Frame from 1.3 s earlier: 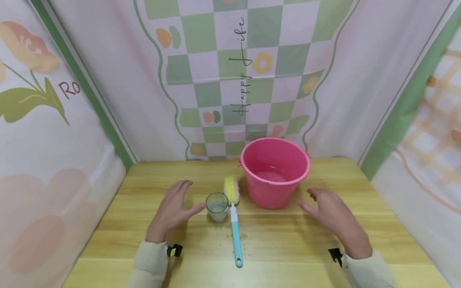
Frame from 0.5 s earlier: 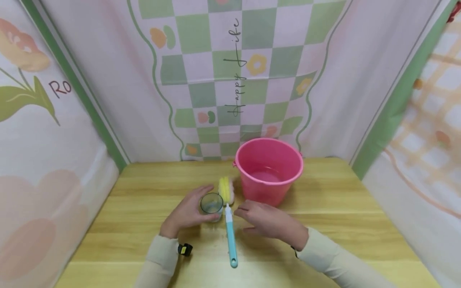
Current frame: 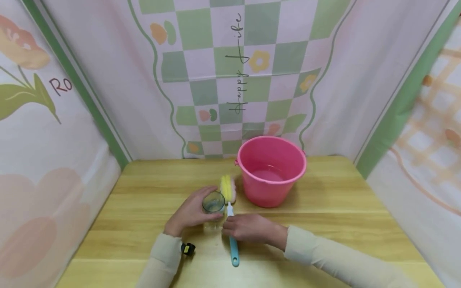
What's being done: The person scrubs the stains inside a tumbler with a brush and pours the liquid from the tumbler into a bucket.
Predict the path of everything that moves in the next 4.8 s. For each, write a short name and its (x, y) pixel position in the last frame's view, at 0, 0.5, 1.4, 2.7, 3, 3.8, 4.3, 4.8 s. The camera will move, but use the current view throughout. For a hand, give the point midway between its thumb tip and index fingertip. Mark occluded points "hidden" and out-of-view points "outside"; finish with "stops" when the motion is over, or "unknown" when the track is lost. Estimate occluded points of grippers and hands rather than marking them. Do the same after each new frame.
sponge brush with blue handle: (231, 218) (230, 217) (227, 185) (213, 154) (212, 164) (211, 177) stops
right hand: (240, 231) (237, 235) (235, 188) (217, 144) (216, 154) (216, 171) (215, 173) (213, 174)

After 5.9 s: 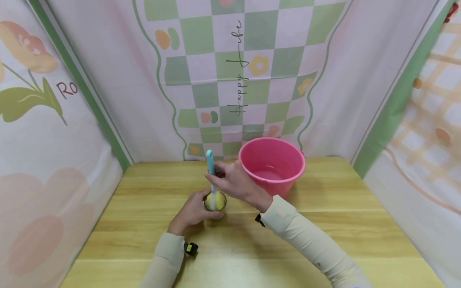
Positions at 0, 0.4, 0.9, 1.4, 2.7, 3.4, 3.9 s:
sponge brush with blue handle: (212, 181) (211, 173) (211, 177) (211, 181) (213, 174) (214, 172) (216, 177)
right hand: (217, 176) (214, 166) (214, 172) (214, 177) (215, 166) (217, 164) (220, 173)

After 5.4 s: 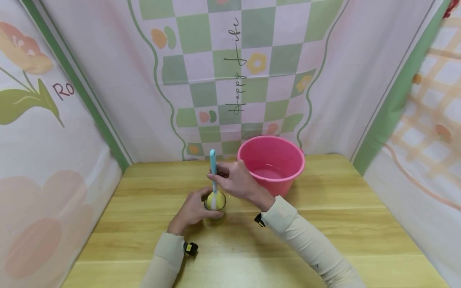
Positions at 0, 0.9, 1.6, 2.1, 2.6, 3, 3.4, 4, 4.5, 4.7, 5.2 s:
sponge brush with blue handle: (214, 181) (211, 179) (210, 180) (209, 178) (210, 174) (209, 180) (209, 172) (210, 175) (209, 181) (209, 174) (212, 182)
right hand: (217, 178) (215, 176) (213, 178) (212, 174) (213, 166) (212, 175) (212, 165) (213, 169) (212, 177) (212, 168) (215, 177)

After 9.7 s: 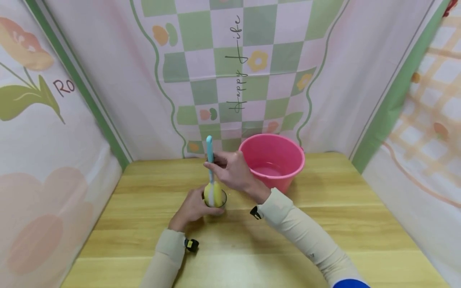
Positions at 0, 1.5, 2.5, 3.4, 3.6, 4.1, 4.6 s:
right hand: (214, 164) (216, 160) (219, 170) (220, 172) (221, 165) (219, 174) (220, 165)

